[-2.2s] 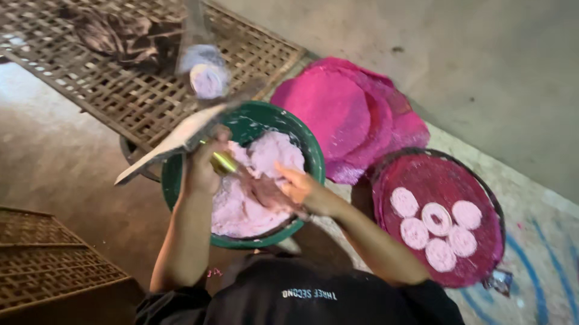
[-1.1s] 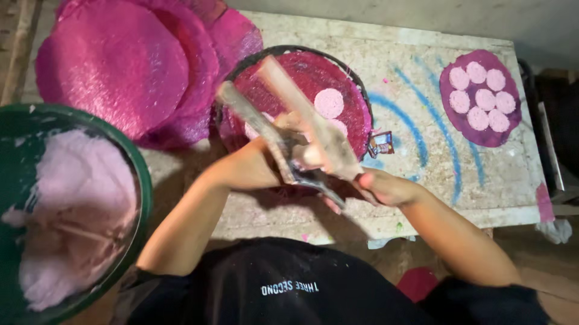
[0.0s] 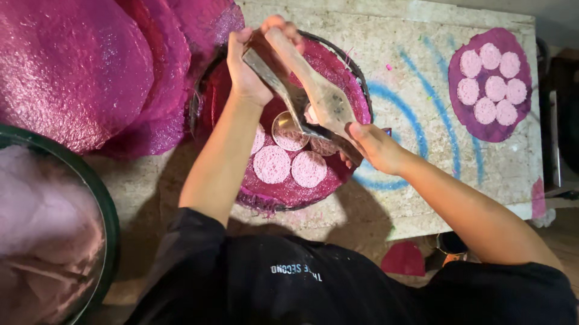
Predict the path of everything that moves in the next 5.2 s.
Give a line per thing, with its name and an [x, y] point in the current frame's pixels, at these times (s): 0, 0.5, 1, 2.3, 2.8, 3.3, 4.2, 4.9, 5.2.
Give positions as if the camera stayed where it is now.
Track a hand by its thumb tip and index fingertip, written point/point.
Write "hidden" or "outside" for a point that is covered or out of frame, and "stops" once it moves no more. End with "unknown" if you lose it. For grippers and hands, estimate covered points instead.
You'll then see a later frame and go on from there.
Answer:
wooden dough press with brass nozzle: [315, 110] [350, 100] [400, 149] [394, 152] [380, 162] [278, 156] [253, 125] [257, 121] [256, 115]
white ring mold: [290, 131] [293, 129] [294, 128] [237, 118] [244, 135] [243, 154] stops
round dark red mat: [285, 122] [285, 122] [285, 122] [281, 125] [283, 135] stops
round black tray with stacked mats: [281, 121] [281, 121] [281, 121] [278, 126] [279, 136] stops
left hand: [248, 33]/[270, 42] [268, 137]/[280, 115] [273, 144]/[282, 118] [225, 168]/[186, 145] [250, 163]/[249, 154] [165, 89]/[207, 90] [159, 71]/[181, 80] [170, 68]/[189, 76] [160, 65]/[189, 67]
right hand: [355, 127]/[344, 155] [386, 137]/[348, 140] [421, 203]/[371, 167] [412, 210]/[363, 169] [402, 220]/[354, 178] [319, 148]/[308, 179] [283, 136]/[295, 149] [290, 126]/[306, 147] [292, 125]/[296, 137]

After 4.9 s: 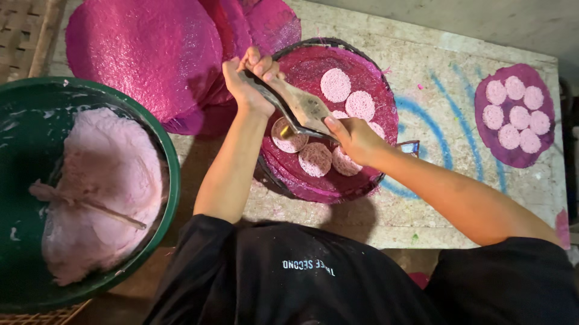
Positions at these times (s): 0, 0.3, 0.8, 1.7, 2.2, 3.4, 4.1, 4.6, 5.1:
wooden dough press with brass nozzle: [301, 110] [302, 105] [339, 94] [399, 137] [412, 141] [33, 81] [61, 101] [68, 285] [108, 284]
white ring mold: [289, 135] [289, 135] [289, 135] [290, 131] [300, 100] hidden [285, 85] stops
left hand: [239, 57]/[253, 65] [232, 53]/[254, 57] [263, 140]/[269, 128] [272, 144]/[276, 114] [299, 124]/[290, 64] outside outside [119, 280]/[125, 263] [101, 244]/[107, 230]
right hand: [329, 117]/[339, 141] [333, 115]/[332, 130] [363, 124]/[349, 138] [415, 170]/[377, 162] [426, 178]/[380, 167] [84, 70]/[147, 94] [80, 120]/[122, 95] [111, 303]/[84, 246] outside/[191, 278]

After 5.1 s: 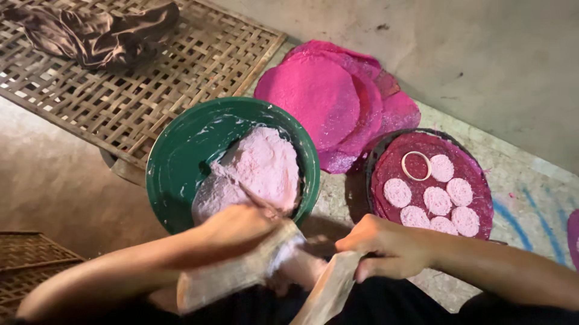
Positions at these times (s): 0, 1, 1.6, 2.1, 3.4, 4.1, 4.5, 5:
wooden dough press with brass nozzle: [288, 253] [287, 188] [283, 191] [278, 190] [212, 180] [175, 166] [174, 158] [251, 175]
wooden dough stick: [253, 197] hidden hidden hidden [272, 193] [248, 201] [267, 229] [284, 162]
left hand: [273, 231]/[276, 224] [284, 225]/[285, 220] [280, 227]/[282, 224] [278, 222]/[285, 215] [222, 166]/[205, 147] [189, 159]/[162, 143] [186, 152]/[164, 134] [250, 182]/[242, 150]
right hand: [362, 281]/[362, 261] [360, 189]/[342, 207] [353, 203]/[341, 211] [347, 194]/[335, 203] [287, 198]/[281, 189] [262, 210]/[238, 213] [290, 243]/[278, 231] [301, 166]/[299, 162]

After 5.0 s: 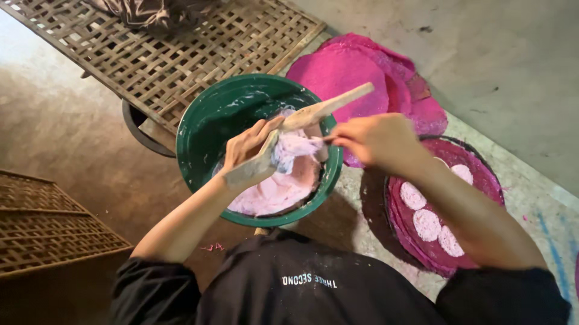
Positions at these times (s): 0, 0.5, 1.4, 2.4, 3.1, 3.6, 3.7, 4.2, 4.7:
wooden dough press with brass nozzle: [282, 146] [259, 148] [236, 105] [304, 151] [387, 226] [532, 240] [553, 254] [504, 215] [466, 183]
white ring mold: [436, 170] [436, 170] [436, 170] [436, 170] [436, 170] [442, 179] [437, 180] [455, 183] [455, 183]
wooden dough stick: [317, 140] [308, 153] [294, 152] hidden [294, 169] stops
left hand: [280, 153]/[279, 120] [273, 150]/[270, 130] [247, 116]/[233, 82] [299, 182]/[316, 165] [383, 252]/[391, 238] [430, 172]/[429, 160] [426, 173]/[425, 162] [464, 160]/[457, 162] [428, 124]/[437, 134]
right hand: [337, 146]/[334, 141] [364, 159]/[359, 155] [314, 166]/[306, 146] [381, 142]/[359, 95] [411, 244]/[434, 214] [520, 289]/[496, 264] [543, 297]/[516, 267] [533, 252]/[484, 234] [496, 199]/[477, 227]

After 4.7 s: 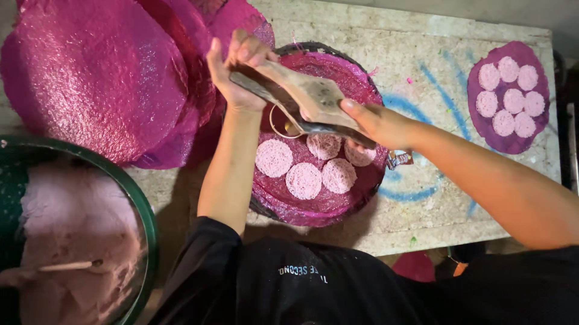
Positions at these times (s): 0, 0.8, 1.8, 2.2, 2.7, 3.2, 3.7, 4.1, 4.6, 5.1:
wooden dough press with brass nozzle: [308, 101] [299, 89] [306, 88] [322, 78] [380, 98] [407, 131] [412, 100] [405, 102] [411, 99] [411, 99]
white ring mold: [289, 120] [289, 120] [289, 120] [289, 120] [298, 119] [302, 121] [193, 143] [210, 171] [203, 194] [203, 194]
round dark red mat: [315, 140] [315, 140] [315, 140] [315, 140] [315, 140] [315, 140] [315, 140] [315, 140] [322, 115] [339, 118]
left hand: [212, 40]/[233, 51] [213, 23]/[230, 37] [224, 20]/[240, 27] [264, 82]/[271, 73] [271, 134]/[280, 111] [301, 139]/[287, 86] [207, 152]/[151, 123] [214, 153]/[193, 129] [256, 109]/[248, 84] [287, 93]/[299, 71]
right hand: [349, 101]/[347, 138] [332, 99]/[338, 124] [342, 92]/[351, 119] [355, 94]/[352, 116] [406, 134]/[369, 136] [423, 166]/[383, 154] [408, 118]/[424, 126] [400, 117]/[414, 107] [377, 106]/[387, 101] [401, 111]/[404, 107]

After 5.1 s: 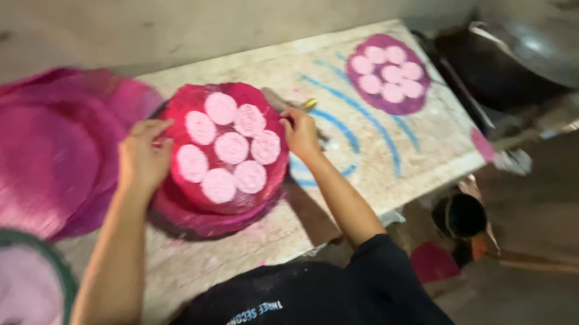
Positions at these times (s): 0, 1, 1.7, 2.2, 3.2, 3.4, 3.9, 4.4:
wooden dough press with brass nozzle: [291, 108] [291, 108] [298, 98] [258, 141] [203, 225] [202, 224] [218, 142] [206, 142]
round dark red mat: [226, 146] [422, 123] stops
left hand: [168, 144]/[171, 125] [281, 111]/[279, 96] [199, 221]/[194, 200] [150, 261]/[144, 255] [161, 153]/[182, 124] [163, 155]/[184, 126] [153, 95]/[167, 108] [147, 103]/[162, 112]
right hand: [285, 121]/[286, 117] [381, 146]/[379, 145] [303, 118]/[310, 106] [287, 160]/[241, 169] [243, 222]/[232, 270] [245, 226]/[227, 274] [250, 140]/[269, 154] [230, 151]/[241, 147]

